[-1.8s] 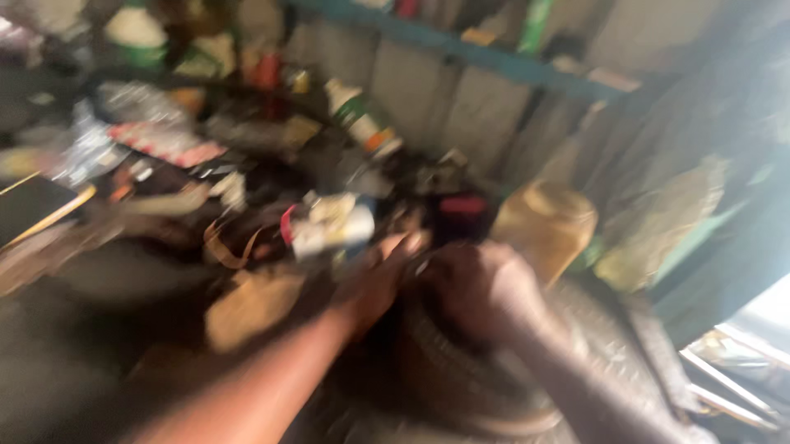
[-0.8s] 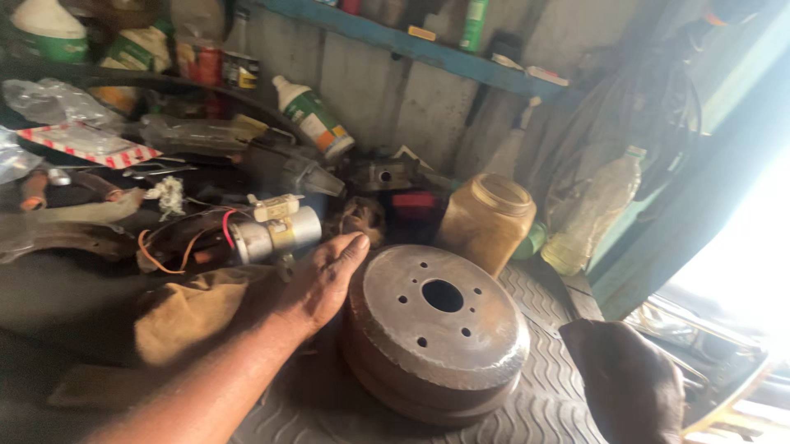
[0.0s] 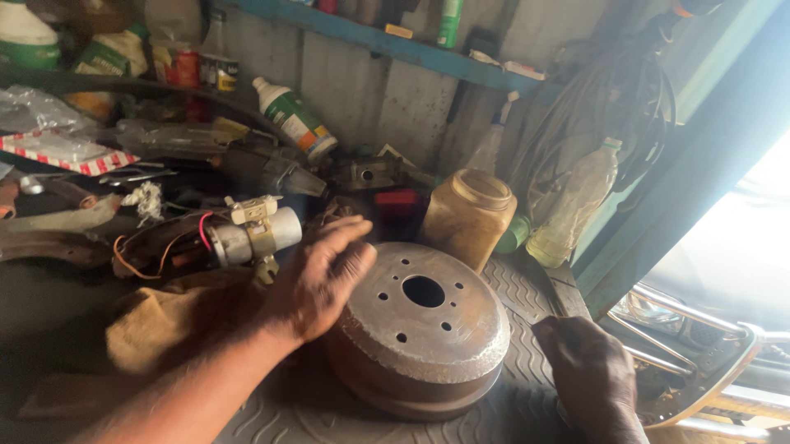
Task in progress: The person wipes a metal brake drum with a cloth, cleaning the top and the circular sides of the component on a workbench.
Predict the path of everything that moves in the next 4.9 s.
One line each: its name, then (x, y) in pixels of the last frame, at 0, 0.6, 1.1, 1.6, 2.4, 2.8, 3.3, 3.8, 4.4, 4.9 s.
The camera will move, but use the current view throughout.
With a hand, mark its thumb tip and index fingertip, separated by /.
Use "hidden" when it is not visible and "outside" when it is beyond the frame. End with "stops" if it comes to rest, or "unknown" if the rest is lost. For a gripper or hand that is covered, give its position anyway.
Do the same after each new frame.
brown cloth rag: (167, 321) (167, 321) (167, 321) (167, 321) (203, 325) (472, 301) (510, 322) (507, 353) (474, 270) (379, 276)
left hand: (375, 249)/(368, 224) (496, 419)/(482, 339) (496, 354)/(470, 305) (502, 339)/(475, 298) (168, 338)/(154, 291) (453, 328)/(444, 314) (521, 314)/(516, 283) (496, 388)/(504, 339) (477, 275)/(465, 273) (364, 306)/(356, 296)
right hand: (542, 328)/(549, 326) (528, 327)/(534, 327) (528, 334)/(535, 333) (533, 335)/(537, 335) (529, 342)/(528, 342) (530, 336)/(536, 336) (532, 345)/(535, 331) (540, 338)/(536, 332) (530, 338)/(536, 334) (532, 336)/(534, 335)

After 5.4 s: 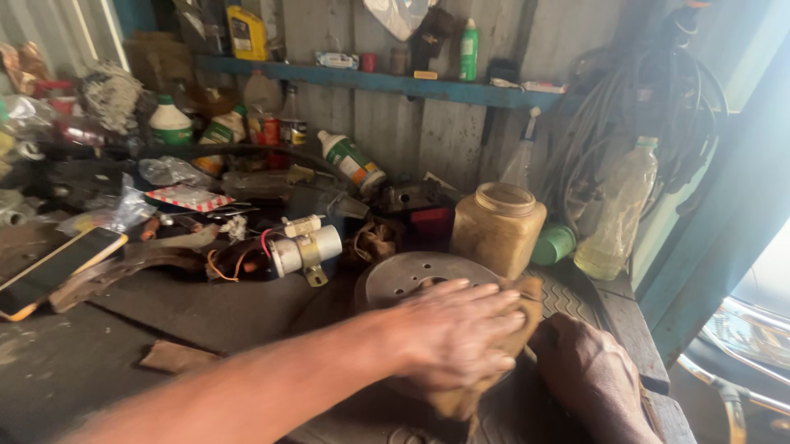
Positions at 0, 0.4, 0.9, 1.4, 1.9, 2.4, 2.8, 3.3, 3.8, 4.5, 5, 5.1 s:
brown cloth rag: (504, 339) (504, 315) (417, 278) (371, 283) (357, 298) (346, 287) (345, 260) (322, 249) (372, 254) (451, 255) (414, 302) (378, 311)
left hand: (506, 364)/(515, 314) (512, 287)/(501, 292) (421, 253)/(385, 258) (358, 291)/(364, 265) (367, 359)/(363, 261) (357, 345)/(372, 290) (347, 273)/(347, 275) (317, 245)/(320, 249) (395, 291)/(389, 276) (537, 304)/(524, 302) (437, 432)/(467, 387) (402, 443)/(437, 370)

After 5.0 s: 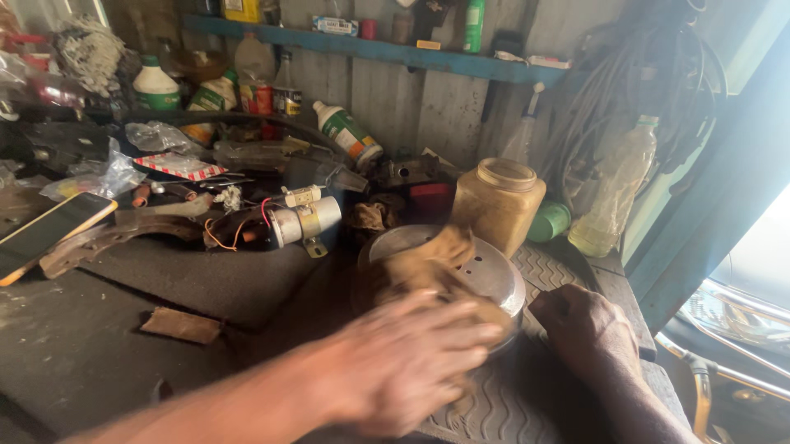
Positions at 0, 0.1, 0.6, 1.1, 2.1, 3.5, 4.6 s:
brown cloth rag: (430, 271) (396, 279) (420, 302) (420, 280) (414, 281) (475, 275) (382, 232)
left hand: (450, 398)/(479, 356) (417, 407)/(451, 338) (443, 279)/(458, 261) (459, 248)/(444, 220) (438, 385)/(461, 322) (514, 398)/(510, 348) (377, 218)/(389, 237)
right hand: (538, 304)/(549, 303) (540, 306)/(546, 305) (537, 303)/(546, 307) (536, 303)/(546, 305) (542, 306)/(550, 306) (556, 300)/(562, 297) (539, 308)/(548, 305)

